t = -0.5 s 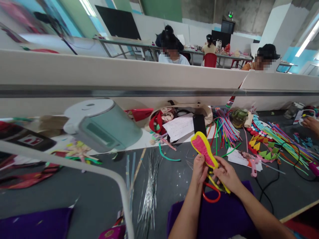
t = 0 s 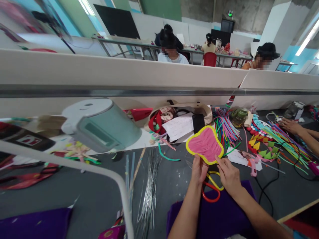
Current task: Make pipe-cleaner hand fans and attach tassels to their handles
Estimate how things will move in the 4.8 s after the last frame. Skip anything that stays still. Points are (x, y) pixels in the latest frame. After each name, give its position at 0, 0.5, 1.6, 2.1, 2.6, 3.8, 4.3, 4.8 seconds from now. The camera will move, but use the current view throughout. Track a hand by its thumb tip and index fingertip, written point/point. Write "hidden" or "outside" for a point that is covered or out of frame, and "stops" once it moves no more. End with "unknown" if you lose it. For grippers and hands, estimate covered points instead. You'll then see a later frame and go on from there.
yellow and pink pipe-cleaner fan: (205, 146) (206, 148) (220, 165) (220, 164) (221, 164) (221, 163) (220, 163) (213, 152)
left hand: (196, 153)/(203, 147) (206, 153)/(206, 150) (219, 160)/(218, 164) (219, 159)/(219, 161) (218, 160)/(217, 164) (215, 157)/(215, 157) (214, 158)/(214, 157) (213, 151)/(213, 150)
right hand: (221, 166)/(216, 156) (218, 170)/(215, 161) (223, 158)/(221, 162) (222, 157)/(222, 161) (222, 158)/(221, 161) (231, 147)/(230, 150) (230, 150)/(229, 151) (213, 171)/(218, 150)

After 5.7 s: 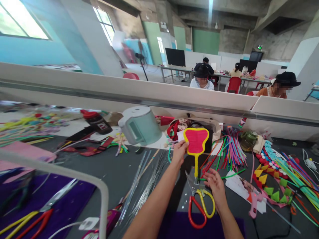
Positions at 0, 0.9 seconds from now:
yellow and pink pipe-cleaner fan: (196, 144) (190, 139)
left hand: (191, 143)/(190, 141) (185, 136)/(184, 135)
right hand: (209, 178)/(210, 171) (205, 181)/(204, 180)

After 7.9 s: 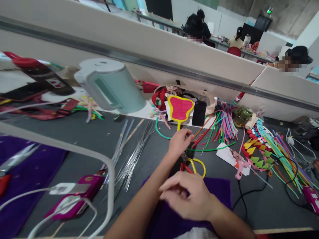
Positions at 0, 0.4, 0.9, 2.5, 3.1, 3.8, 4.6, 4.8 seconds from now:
yellow and pink pipe-cleaner fan: (180, 111) (180, 111) (180, 111) hidden (206, 159) (215, 161) stops
green pipe cleaner: (211, 132) (212, 129) (210, 128) (218, 118) (210, 136) (216, 140) (220, 145) (219, 144)
left hand: (192, 135)/(192, 135) (211, 133)/(208, 134) (207, 139)/(206, 142) unknown

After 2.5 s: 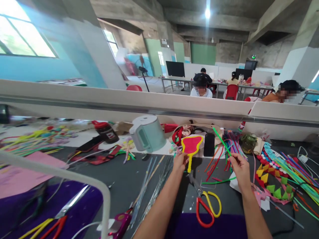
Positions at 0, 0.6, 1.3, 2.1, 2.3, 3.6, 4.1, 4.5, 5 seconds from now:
yellow and pink pipe-cleaner fan: hidden (221, 184) (226, 181) stops
green pipe cleaner: (225, 146) (221, 162) (225, 164) (228, 167) (227, 166) (227, 170) (228, 170) (228, 169) (228, 167)
right hand: (230, 157)/(229, 156) (226, 161)/(222, 164) (228, 165)/(223, 167) (240, 169)/(234, 167) (239, 170)/(230, 167) (237, 171)/(229, 173) (236, 169)/(232, 174) (237, 168)/(231, 172) (235, 167)/(231, 170)

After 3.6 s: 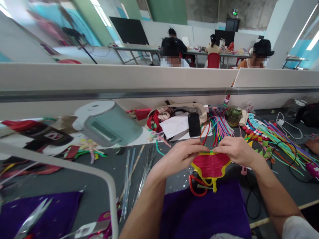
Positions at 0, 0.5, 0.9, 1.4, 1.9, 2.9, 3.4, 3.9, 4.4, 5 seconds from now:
left hand: (199, 152)/(210, 153) (201, 151)/(212, 153) (204, 151)/(211, 152) (207, 149)/(210, 152) (206, 150)/(212, 152) (205, 150)/(212, 152) (205, 151)/(211, 153) (202, 152)/(209, 154) (201, 151)/(206, 153) (202, 149)/(205, 150)
right hand: (222, 149)/(214, 152) (221, 148)/(217, 152) (222, 146)/(216, 150) (220, 145)/(216, 149) (219, 147)/(217, 149) (218, 146)/(217, 149) (229, 147)/(219, 148) (230, 151)/(224, 148) (229, 157)/(226, 149) (224, 159)/(221, 154)

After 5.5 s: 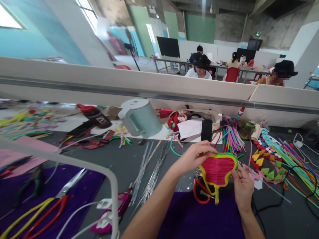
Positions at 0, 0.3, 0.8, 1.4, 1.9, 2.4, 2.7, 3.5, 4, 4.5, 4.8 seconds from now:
left hand: (212, 153)/(218, 155) (213, 153)/(219, 156) (212, 150)/(219, 156) (213, 150)/(216, 156) (213, 150)/(216, 154) (214, 149)/(217, 153) (219, 154)/(219, 157) (220, 153)/(220, 158) (219, 155)/(222, 159) (219, 155)/(223, 159) (215, 156)/(221, 159)
right hand: (232, 170)/(231, 163) (233, 170)/(232, 164) (233, 171)/(230, 165) (233, 170)/(231, 165) (234, 170)/(231, 166) (234, 171)/(231, 165) (234, 170)/(231, 165) (251, 164)/(251, 156) (234, 157)/(227, 155) (229, 156)/(223, 155) (229, 159)/(221, 158)

